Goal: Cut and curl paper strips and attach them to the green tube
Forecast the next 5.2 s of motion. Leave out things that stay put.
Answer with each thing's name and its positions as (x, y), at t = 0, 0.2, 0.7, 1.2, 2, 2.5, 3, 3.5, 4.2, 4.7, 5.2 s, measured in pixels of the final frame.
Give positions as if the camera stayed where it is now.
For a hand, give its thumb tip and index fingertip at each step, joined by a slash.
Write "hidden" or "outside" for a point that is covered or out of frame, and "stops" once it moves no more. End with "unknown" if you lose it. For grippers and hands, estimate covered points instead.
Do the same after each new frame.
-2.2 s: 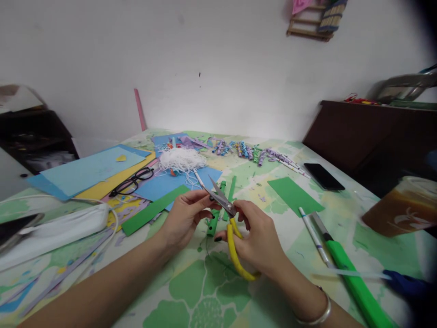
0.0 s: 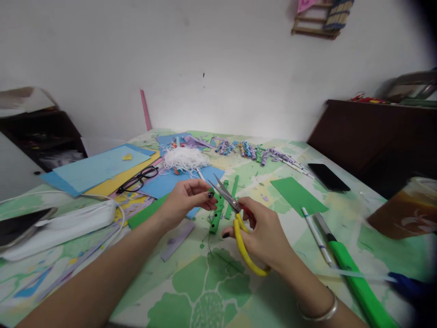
right hand: (231, 226)/(236, 210) (228, 228)/(232, 211) (227, 229)/(232, 211) (228, 226)/(232, 210) (223, 233)/(232, 216) (222, 235)/(231, 217) (229, 230)/(233, 218) (228, 229)/(232, 220) (226, 228)/(233, 217) (226, 231)/(232, 217) (226, 233)/(235, 222)

